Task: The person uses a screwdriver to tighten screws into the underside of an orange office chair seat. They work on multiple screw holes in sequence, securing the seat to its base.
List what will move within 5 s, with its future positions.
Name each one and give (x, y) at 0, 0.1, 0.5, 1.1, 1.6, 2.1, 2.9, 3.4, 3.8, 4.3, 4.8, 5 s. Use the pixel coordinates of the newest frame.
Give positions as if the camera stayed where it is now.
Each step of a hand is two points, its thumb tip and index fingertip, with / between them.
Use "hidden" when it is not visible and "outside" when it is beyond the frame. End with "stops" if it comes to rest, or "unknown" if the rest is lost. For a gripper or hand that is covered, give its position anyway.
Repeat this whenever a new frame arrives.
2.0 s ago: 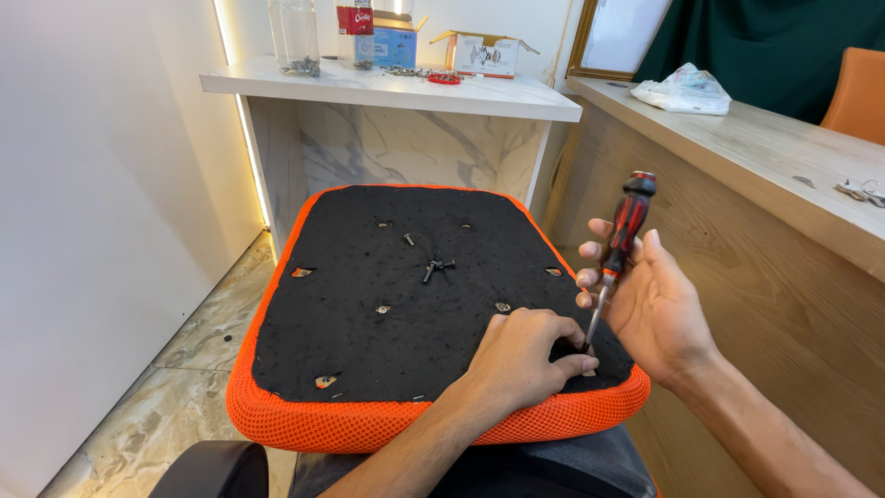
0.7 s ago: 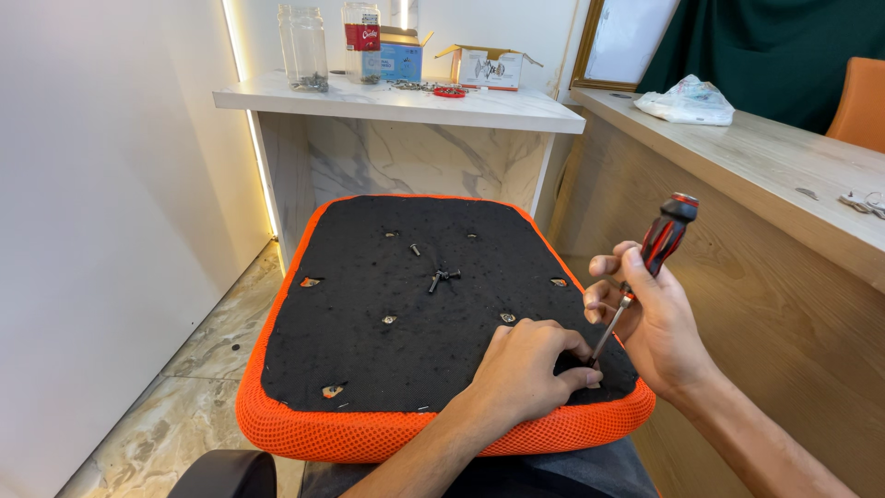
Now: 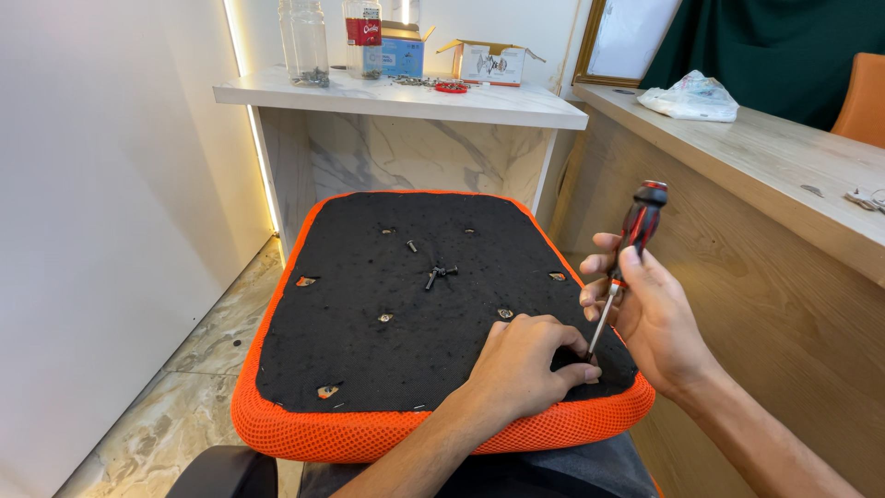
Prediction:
red and black screwdriver: (622, 268) (614, 269) (623, 271) (611, 277) (620, 276) (615, 276) (602, 277) (612, 276) stops
left hand: (597, 378)/(583, 366) (597, 378)/(584, 366) (596, 379)/(582, 365) (573, 373)/(587, 353) (565, 365)/(580, 363) (564, 365)/(579, 362) (564, 364)/(580, 363) (565, 365)/(583, 363) (566, 366)/(581, 363) (551, 362)/(582, 364) stops
right hand: (632, 253)/(599, 243) (643, 251)/(597, 242) (653, 247)/(601, 244) (637, 252)/(595, 248) (647, 249)/(606, 245) (644, 247)/(593, 236) (635, 249)/(579, 247) (648, 248)/(591, 251) (646, 243)/(582, 256) (642, 249)/(579, 253) (633, 252)/(585, 257) (621, 254)/(594, 255)

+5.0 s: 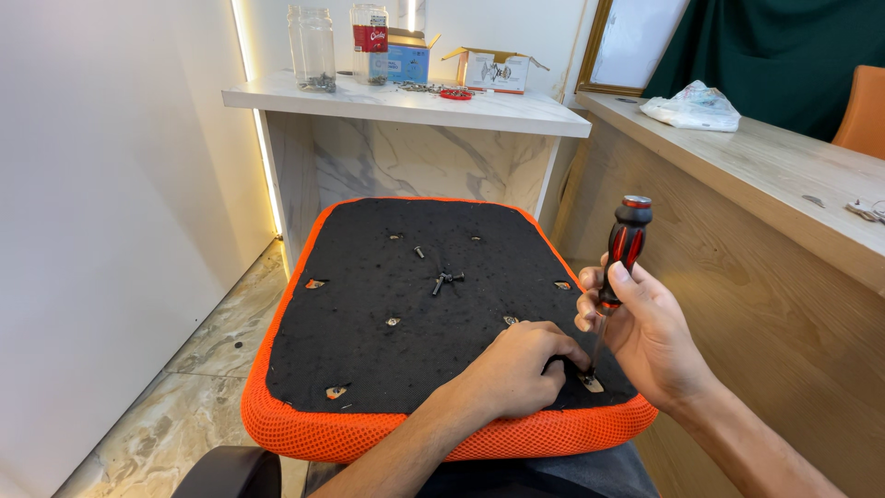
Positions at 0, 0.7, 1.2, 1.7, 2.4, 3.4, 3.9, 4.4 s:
left hand: (553, 368)/(585, 370) (549, 370)/(583, 370) (554, 369)/(582, 351) (573, 367)/(566, 342) stops
right hand: (624, 261)/(597, 263) (636, 259)/(590, 260) (631, 260)/(598, 261) (623, 261)/(600, 259) (630, 265)/(609, 260) (614, 274)/(599, 267) stops

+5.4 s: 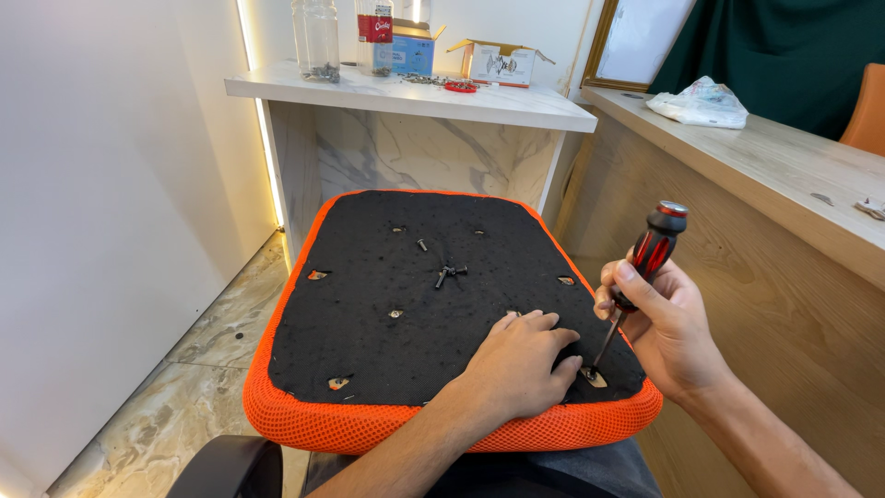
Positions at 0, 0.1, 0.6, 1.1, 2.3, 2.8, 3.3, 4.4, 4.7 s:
left hand: (576, 363)/(570, 340) (576, 364)/(572, 340) (577, 365)/(571, 340) (576, 366)/(572, 341) (576, 364)/(572, 341) (578, 365)/(573, 340) (577, 366)/(574, 340) (602, 389)/(581, 343) (600, 389)/(587, 359)
right hand: (623, 262)/(618, 262) (630, 262)/(613, 256) (627, 264)/(619, 257) (623, 263)/(615, 263) (648, 261)/(605, 253) (638, 263)/(604, 252) (646, 256)/(605, 254) (628, 260)/(616, 260) (638, 261)/(600, 256)

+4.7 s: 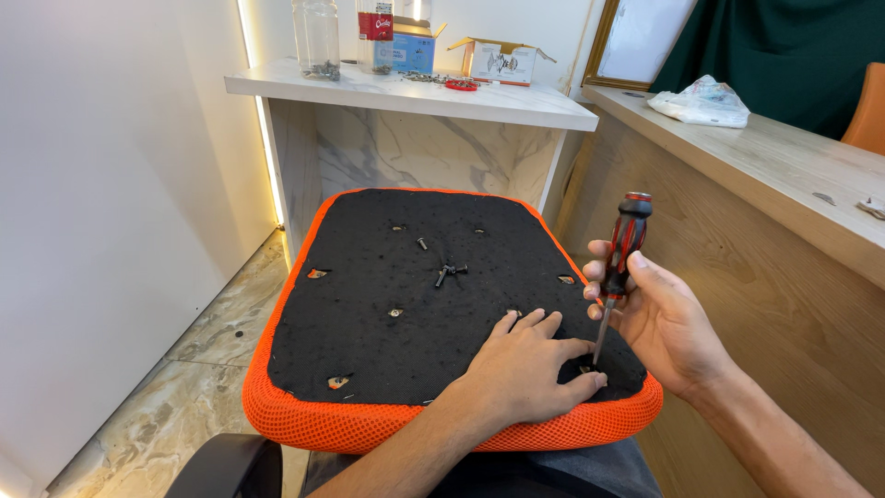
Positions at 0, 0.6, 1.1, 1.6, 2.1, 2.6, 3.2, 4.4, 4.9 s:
red and black screwdriver: (615, 279) (615, 282) (612, 283) (619, 284) (631, 290) (638, 285) (645, 273) (625, 288) (631, 284)
left hand: (599, 387)/(586, 357) (592, 386)/(579, 371) (594, 379)/(581, 366) (594, 380)/(583, 368) (593, 378)/(586, 365) (604, 402)/(602, 388) (584, 380)/(590, 372) (567, 373)/(589, 370) (565, 373)/(589, 372)
right hand: (639, 260)/(601, 254) (631, 260)/(604, 249) (615, 271)/(603, 258) (608, 280)/(604, 263) (623, 286)/(619, 285) (666, 261)/(620, 262) (654, 256)/(622, 251) (651, 263)/(606, 269) (655, 267)/(611, 268)

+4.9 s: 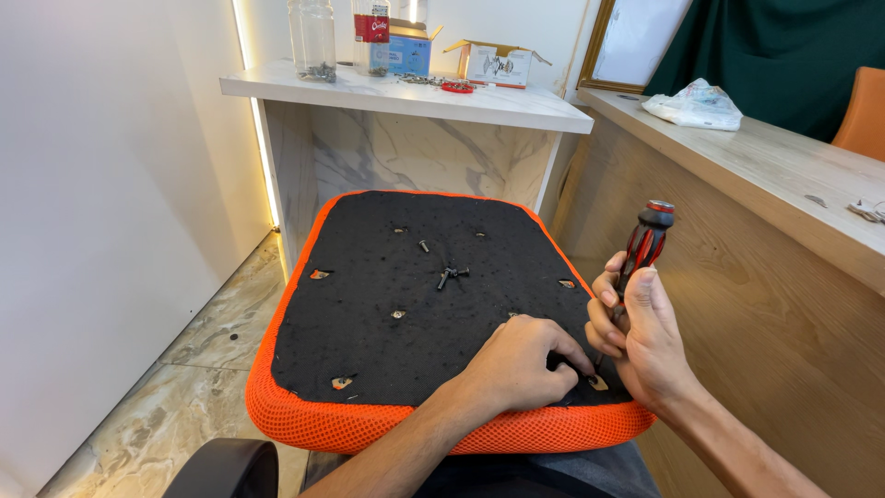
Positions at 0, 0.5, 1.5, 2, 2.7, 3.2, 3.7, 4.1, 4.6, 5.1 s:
red and black screwdriver: (629, 285) (626, 286) (619, 285) (618, 286) (618, 285) (629, 285) (653, 294) (624, 282) (599, 287) (628, 276)
orange chair seat with black underside: (445, 308) (445, 308) (445, 308) (445, 308) (445, 308) (445, 308) (445, 308) (445, 308) (444, 298) (474, 302)
left hand: (565, 374)/(588, 372) (566, 370)/(587, 370) (594, 378)/(585, 372) (594, 378)/(585, 371) (591, 376)/(581, 368) (594, 376)/(587, 370) (595, 380)/(591, 373) (597, 379)/(592, 356) (569, 327)/(562, 292) (414, 265)/(376, 226)
right hand: (652, 268)/(609, 269) (651, 265)/(608, 266) (635, 264)/(604, 264) (630, 264)/(604, 261) (656, 258)/(593, 261) (664, 256)/(602, 258) (680, 264)/(628, 264) (619, 274)/(605, 267) (603, 266)/(586, 285) (613, 262)/(604, 279)

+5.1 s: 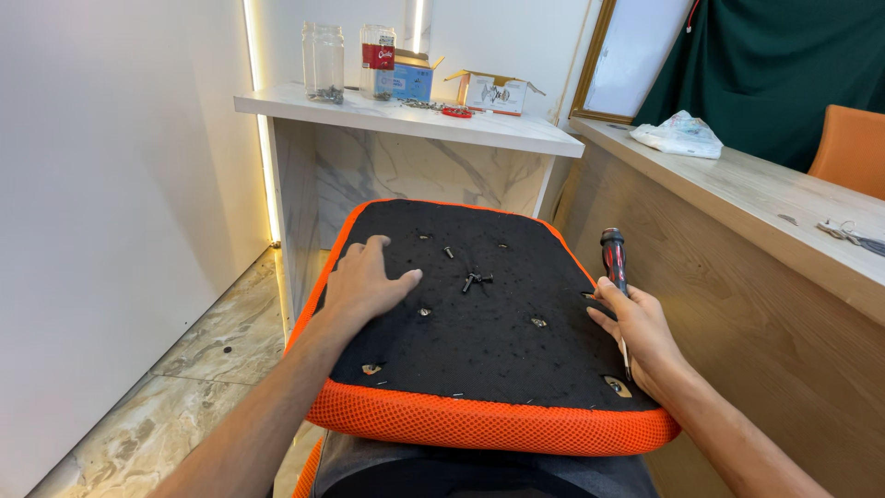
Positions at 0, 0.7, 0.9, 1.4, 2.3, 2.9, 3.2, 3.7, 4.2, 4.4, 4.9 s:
red and black screwdriver: (618, 292) (588, 289) (601, 298) (611, 293) (561, 268) (555, 270) (555, 269) (555, 270) (558, 268) (560, 267) (528, 258)
orange chair seat with black underside: (473, 313) (463, 313) (467, 319) (469, 332) (461, 334) stops
left hand: (416, 276)/(381, 238) (386, 285)/(334, 254) (385, 291)/(333, 254) (402, 299)/(363, 259) (485, 306)/(472, 301) (493, 263)/(481, 262) (483, 269)/(484, 249) (484, 303)/(483, 293) (479, 299)/(470, 289) (479, 298)/(480, 293) (483, 309)/(490, 284)
right hand: (604, 278)/(596, 295) (582, 292)/(580, 311) (594, 303)/(590, 319) (601, 295)/(595, 308) (567, 243)/(546, 257) (564, 243)/(539, 259) (564, 243)/(538, 259) (565, 243)/(541, 260) (566, 243)/(542, 258) (571, 245)/(550, 249) (520, 247)/(515, 271)

